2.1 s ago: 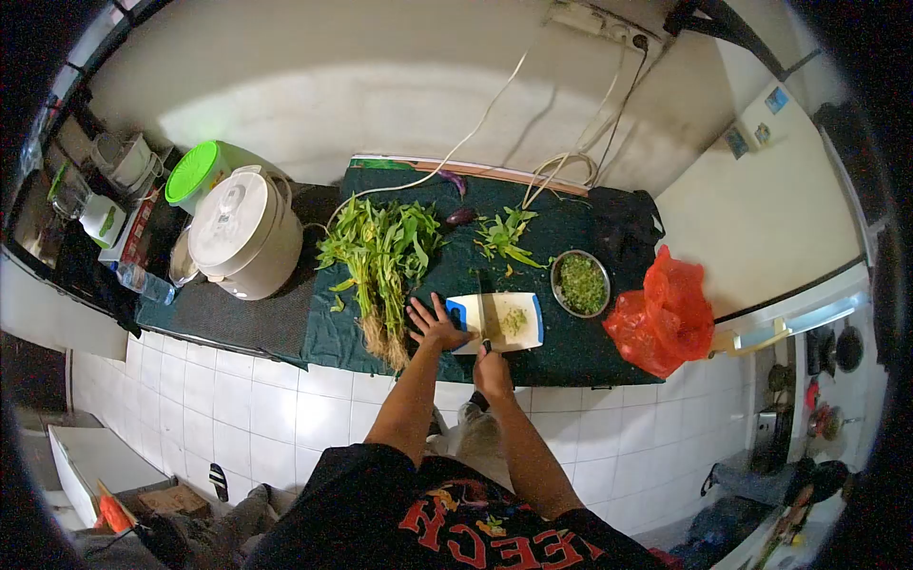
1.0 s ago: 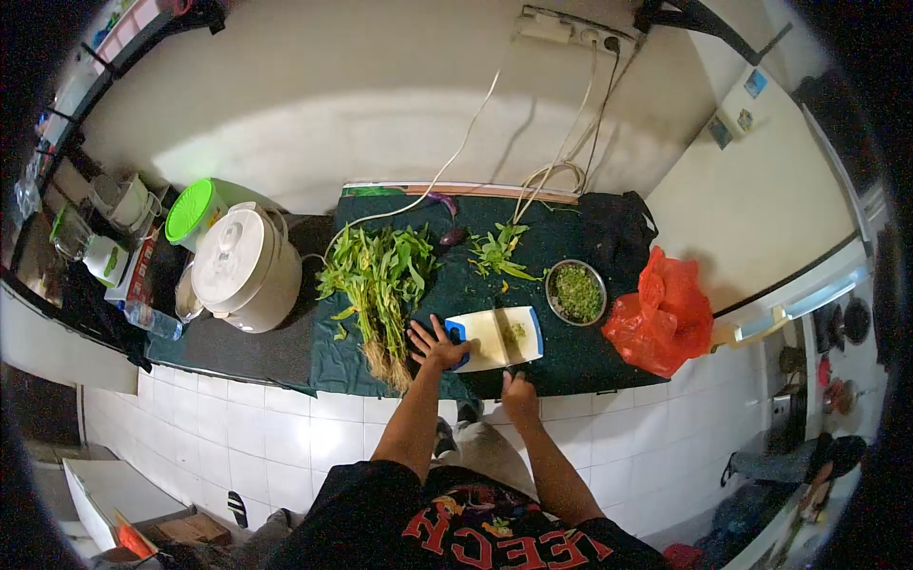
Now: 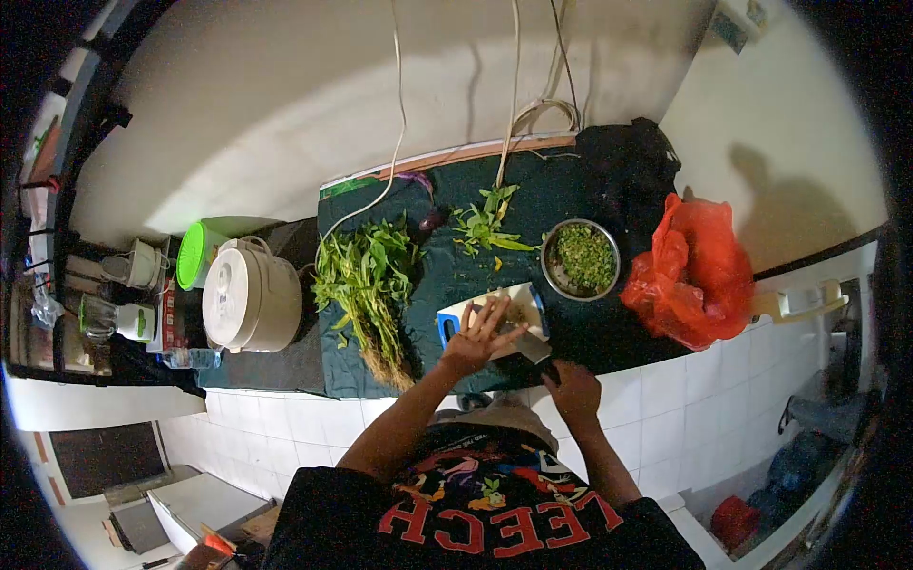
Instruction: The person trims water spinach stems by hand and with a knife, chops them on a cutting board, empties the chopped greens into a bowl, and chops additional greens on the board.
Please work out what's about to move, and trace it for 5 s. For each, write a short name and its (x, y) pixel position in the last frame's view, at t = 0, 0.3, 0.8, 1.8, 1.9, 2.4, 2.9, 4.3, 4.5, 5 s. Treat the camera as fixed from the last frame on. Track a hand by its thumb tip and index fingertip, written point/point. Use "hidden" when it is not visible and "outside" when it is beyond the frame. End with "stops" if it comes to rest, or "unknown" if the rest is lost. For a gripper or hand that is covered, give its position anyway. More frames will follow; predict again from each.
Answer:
kitchen knife with black handle: (532, 348) (543, 351) (522, 368) (574, 414) (574, 416) (580, 412) (559, 387) (447, 409) stops
small bunch of water spinach leaves: (514, 245) (514, 245) (514, 245) (524, 239) (526, 238) (534, 234) (502, 240) (409, 294) (445, 303) (469, 322)
left hand: (491, 337)/(527, 326) (482, 326)/(509, 306) (504, 357)/(533, 348) (520, 251)/(529, 241) (524, 252)/(532, 242) (535, 248)/(539, 241) (491, 247)/(493, 241) (399, 312)/(402, 304) (436, 328)/(442, 323) (462, 348)/(469, 340)
right hand: (545, 379)/(557, 366) (570, 388)/(581, 381) (547, 383)/(542, 404) (581, 450)/(582, 462) (583, 448)/(584, 462) (590, 441)/(593, 454) (573, 402)/(586, 405) (496, 337)/(490, 337) (491, 327)/(487, 318) (475, 344)/(474, 337)

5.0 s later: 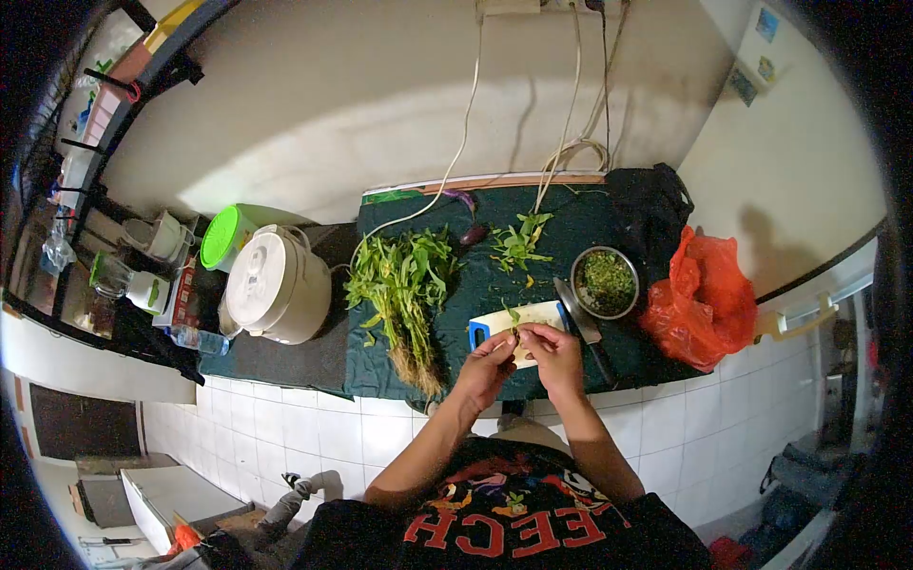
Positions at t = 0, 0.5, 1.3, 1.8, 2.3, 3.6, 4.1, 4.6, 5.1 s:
small bunch of water spinach leaves: (514, 319) (525, 352) (530, 341) (539, 337) (543, 334) (487, 334) (486, 336) (496, 342) (508, 322)
left hand: (509, 338)/(515, 333) (523, 351)/(529, 348) (509, 364)/(482, 330) (529, 350)/(530, 333) (523, 342)/(532, 324) (470, 306)/(479, 298) (470, 314)/(483, 304) (492, 344)/(494, 310) (501, 338)/(498, 314)
right hand: (524, 333)/(522, 328) (538, 359)/(531, 348) (537, 350)/(536, 337) (553, 345)/(554, 329) (563, 340)/(565, 327) (498, 351)/(502, 335) (512, 345)/(514, 328) (500, 357)/(496, 341) (529, 319)/(533, 312)

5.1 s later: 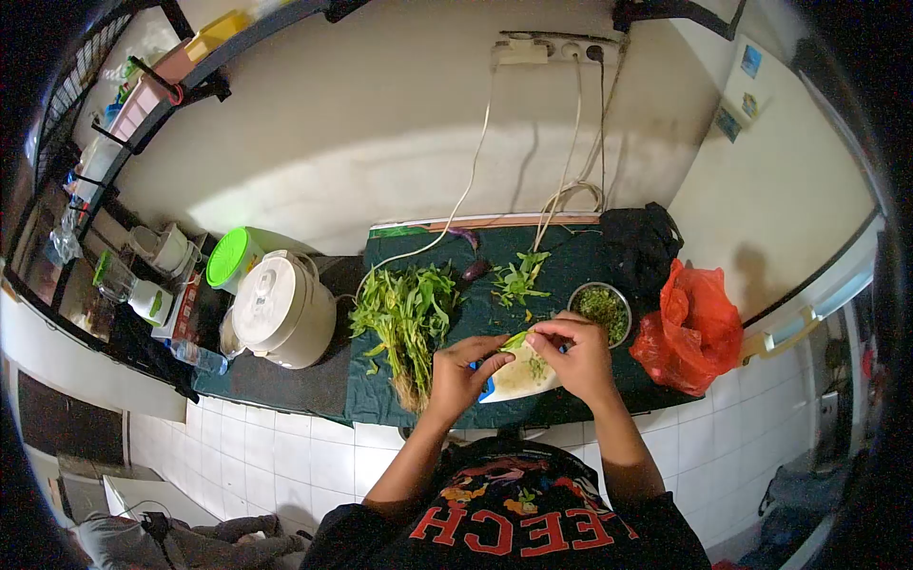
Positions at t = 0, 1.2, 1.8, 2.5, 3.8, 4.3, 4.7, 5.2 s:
kitchen knife with black handle: (559, 331) (559, 331) (559, 331) (559, 331) (540, 368) (549, 354) (539, 354) (529, 348)
small bunch of water spinach leaves: (515, 342) (510, 339) (518, 350) (525, 360) (503, 357) (518, 358) stops
left hand: (509, 357)/(506, 335) (506, 334)/(488, 293) (497, 370)/(496, 326) (516, 372)/(518, 360) (501, 365)/(502, 361) (519, 368)/(518, 364) stops
right hand: (534, 338)/(537, 332) (527, 354)/(530, 341) (510, 369)/(513, 359) (538, 363)/(534, 371) (544, 432)/(554, 424) (541, 414)/(552, 407) (528, 416)/(540, 415) (522, 408)/(534, 409)

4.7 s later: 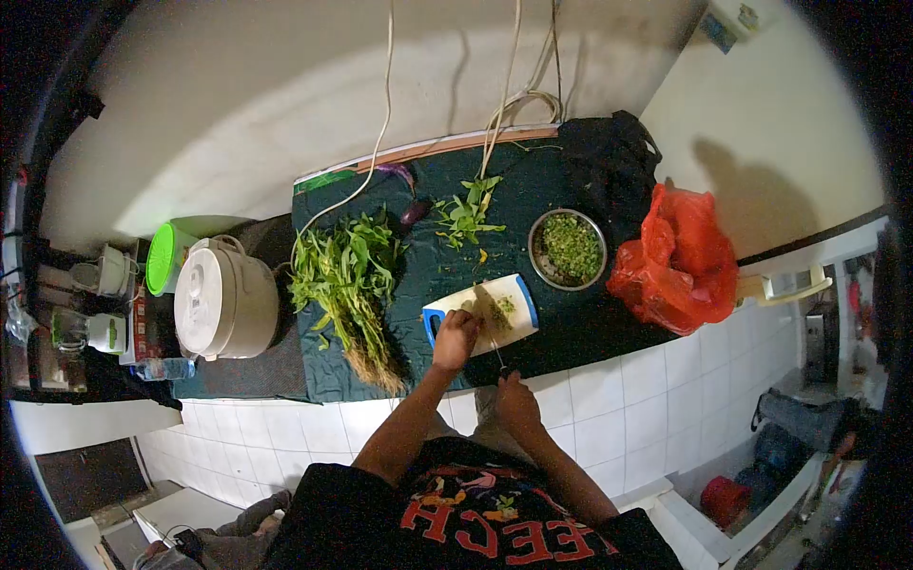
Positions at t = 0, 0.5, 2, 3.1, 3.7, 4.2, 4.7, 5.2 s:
kitchen knife with black handle: (492, 333) (479, 323) (455, 312) (455, 321) (446, 317) (446, 325) stops
small bunch of water spinach leaves: (474, 315) (473, 318) (468, 323) (462, 327) stops
left hand: (476, 329)/(478, 321) (476, 329)/(478, 321) (464, 327)/(464, 322) (460, 332)/(459, 329) stops
right hand: (495, 383)/(509, 377) (487, 372)/(502, 371) (474, 354)/(487, 352) (471, 363)/(485, 364) (465, 355)/(481, 355) (467, 360)/(483, 361) (471, 362)/(486, 363) (465, 355)/(480, 352)

